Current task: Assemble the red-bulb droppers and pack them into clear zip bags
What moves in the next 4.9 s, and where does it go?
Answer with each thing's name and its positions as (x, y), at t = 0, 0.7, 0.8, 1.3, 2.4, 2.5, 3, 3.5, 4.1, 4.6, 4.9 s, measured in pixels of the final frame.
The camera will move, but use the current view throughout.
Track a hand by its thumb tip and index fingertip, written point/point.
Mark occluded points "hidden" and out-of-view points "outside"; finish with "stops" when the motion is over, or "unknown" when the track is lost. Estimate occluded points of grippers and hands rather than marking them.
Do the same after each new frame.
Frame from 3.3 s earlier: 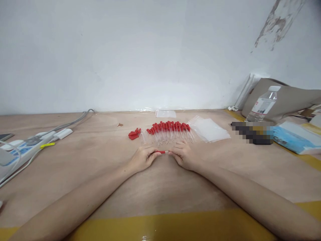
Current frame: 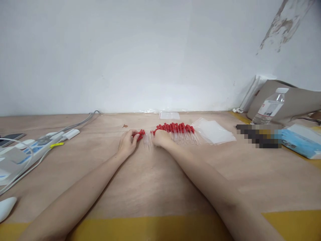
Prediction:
red rubber bulb: (135, 136) (159, 148) (159, 148) (163, 152) (163, 153) (168, 141) (169, 126) hidden hidden hidden hidden
clear dropper tube: hidden (172, 148) (171, 148) (170, 152) (171, 153) (176, 143) hidden hidden hidden hidden hidden
red rubber bulb: hidden hidden hidden hidden hidden hidden hidden hidden (136, 136) (140, 139) (147, 140)
clear dropper tube: hidden hidden hidden hidden hidden hidden hidden hidden (160, 137) (173, 139) (172, 140)
left hand: (138, 134)/(138, 133) (162, 150)/(163, 148) (162, 149)/(164, 147) (164, 153)/(166, 153) (163, 154)/(164, 147) (154, 146)/(153, 137) (139, 138)/(139, 135) (139, 134)/(141, 129) (140, 134)/(141, 127) (141, 134)/(142, 133) (151, 142)/(151, 138)
right hand: (153, 136)/(156, 138) (175, 151)/(169, 148) (175, 152)/(169, 148) (175, 152)/(172, 153) (172, 150)/(172, 152) (176, 143)/(176, 147) (168, 128)/(170, 129) (151, 137)/(154, 137) (163, 137)/(163, 137) (179, 142)/(176, 141) (178, 143)/(174, 141)

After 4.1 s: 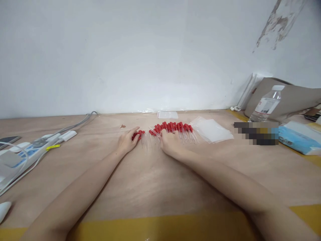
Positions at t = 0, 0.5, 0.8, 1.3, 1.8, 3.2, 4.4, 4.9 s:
red rubber bulb: (134, 136) (138, 139) (145, 140) (156, 145) (159, 150) (158, 149) hidden hidden
clear dropper tube: (159, 137) (171, 139) (170, 140) (167, 144) (167, 149) (168, 150) hidden hidden
red rubber bulb: hidden hidden hidden hidden hidden hidden (134, 139) (144, 137)
left hand: (138, 134)/(139, 127) (139, 134)/(140, 133) (149, 142)/(149, 138) (159, 148)/(159, 145) (160, 151)/(162, 152) (158, 149)/(159, 141) (138, 139)/(136, 140) (143, 139)/(146, 137)
right hand: (161, 137)/(162, 137) (178, 141)/(174, 140) (176, 142)/(172, 140) (172, 145)/(169, 145) (172, 148)/(169, 148) (171, 148)/(173, 153) (147, 137)/(150, 135) (165, 134)/(164, 133)

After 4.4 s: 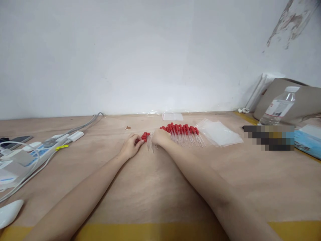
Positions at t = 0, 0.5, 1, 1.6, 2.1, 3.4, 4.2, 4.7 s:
red rubber bulb: (139, 141) (149, 139) (165, 149) (165, 154) (163, 156) (184, 126) hidden hidden
clear dropper tube: hidden (167, 133) (176, 150) (173, 154) (172, 155) hidden hidden hidden
red rubber bulb: hidden hidden hidden hidden hidden hidden (139, 140) (159, 146)
left hand: (144, 140)/(141, 142) (148, 141)/(151, 139) (166, 152)/(168, 152) (168, 155)/(169, 156) (168, 157)/(168, 157) (144, 141)/(145, 139) (142, 138)/(144, 137) (159, 149)/(160, 146)
right hand: (152, 139)/(155, 137) (171, 137)/(169, 135) (180, 153)/(176, 151) (178, 156)/(175, 155) (177, 154)/(174, 155) (181, 128)/(184, 132) (156, 142)/(156, 140) (187, 158)/(189, 156)

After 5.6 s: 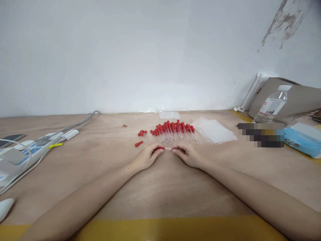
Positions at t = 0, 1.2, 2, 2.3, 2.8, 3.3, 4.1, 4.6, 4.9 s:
red rubber bulb: (161, 148) (159, 154) (177, 129) (178, 123) hidden hidden hidden hidden hidden
clear dropper tube: (170, 149) (167, 154) (182, 136) hidden hidden hidden hidden hidden hidden
red rubber bulb: (139, 143) (139, 143) (136, 142) (135, 142) (138, 142) (135, 138) (161, 146) (162, 151) (162, 154)
clear dropper tube: hidden hidden hidden hidden hidden hidden (172, 147) (169, 151) (169, 153)
left hand: (163, 150)/(165, 150) (164, 156)/(165, 156) (143, 138)/(143, 134) (142, 141)/(139, 139) (139, 143)/(137, 143) (138, 139)/(140, 135) (162, 148)/(165, 146) (163, 152)/(166, 154) (164, 155)/(165, 156)
right hand: (174, 150)/(172, 151) (168, 153)/(169, 158) (179, 133)/(179, 137) (176, 126)/(179, 131) (149, 141)/(151, 142) (148, 138)/(150, 141) (176, 149)/(172, 148) (174, 152)/(169, 152) (174, 153)/(170, 153)

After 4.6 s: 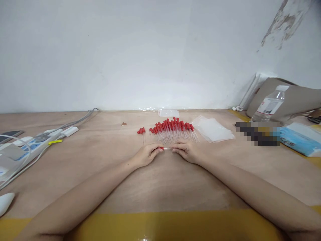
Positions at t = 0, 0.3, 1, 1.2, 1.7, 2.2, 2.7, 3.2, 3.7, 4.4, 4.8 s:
red rubber bulb: (161, 149) (161, 151) (159, 154) (159, 153) (181, 123) (180, 122) hidden hidden hidden hidden hidden
red rubber bulb: hidden hidden hidden hidden hidden hidden (140, 134) (141, 132) (151, 143) (160, 148) (161, 152)
clear dropper tube: hidden hidden hidden hidden hidden hidden hidden (167, 139) (177, 142) (169, 148) (168, 151)
left hand: (162, 149)/(165, 151) (163, 152)/(164, 153) (163, 155)/(164, 156) (164, 155)/(165, 156) (140, 134)/(138, 129) (141, 137)/(144, 132) (142, 135)/(146, 130) (145, 132)/(144, 133) (148, 145)/(150, 141) (162, 150)/(164, 152) (163, 153)/(164, 156)
right hand: (173, 150)/(168, 149) (173, 150)/(169, 150) (168, 153)/(171, 158) (167, 152)/(170, 159) (183, 126)/(182, 126) (177, 125)/(178, 125) unknown

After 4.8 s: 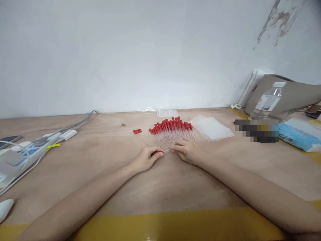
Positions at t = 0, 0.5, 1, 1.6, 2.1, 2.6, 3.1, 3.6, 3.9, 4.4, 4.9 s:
red rubber bulb: (160, 153) (160, 154) (168, 143) (182, 122) hidden hidden hidden hidden hidden hidden hidden
clear dropper tube: (168, 151) (168, 154) (177, 145) hidden hidden hidden hidden hidden hidden hidden hidden
red rubber bulb: (137, 131) (137, 131) (137, 131) (138, 132) (137, 133) (141, 135) (162, 149) (163, 148) (165, 153) stops
clear dropper tube: (143, 140) (143, 140) (143, 140) (143, 140) (143, 138) (174, 141) (176, 149) (172, 149) (172, 153) stops
left hand: (163, 153)/(164, 156) (164, 156)/(164, 156) (154, 145)/(155, 135) (138, 133)/(141, 130) (139, 134)/(141, 132) (144, 135)/(147, 132) (163, 150)/(164, 149) (164, 150)/(167, 149) (165, 154)/(168, 155) (167, 157)/(167, 157) (156, 145)/(159, 141)
right hand: (174, 150)/(169, 150) (170, 153)/(172, 159) (176, 145)/(179, 151) (180, 123)/(181, 124) (143, 138)/(146, 139) (179, 142)/(178, 142) (180, 149)/(177, 149) (176, 151)/(173, 150) (176, 153)/(172, 153) (173, 154)/(173, 160) (173, 152)/(174, 157)

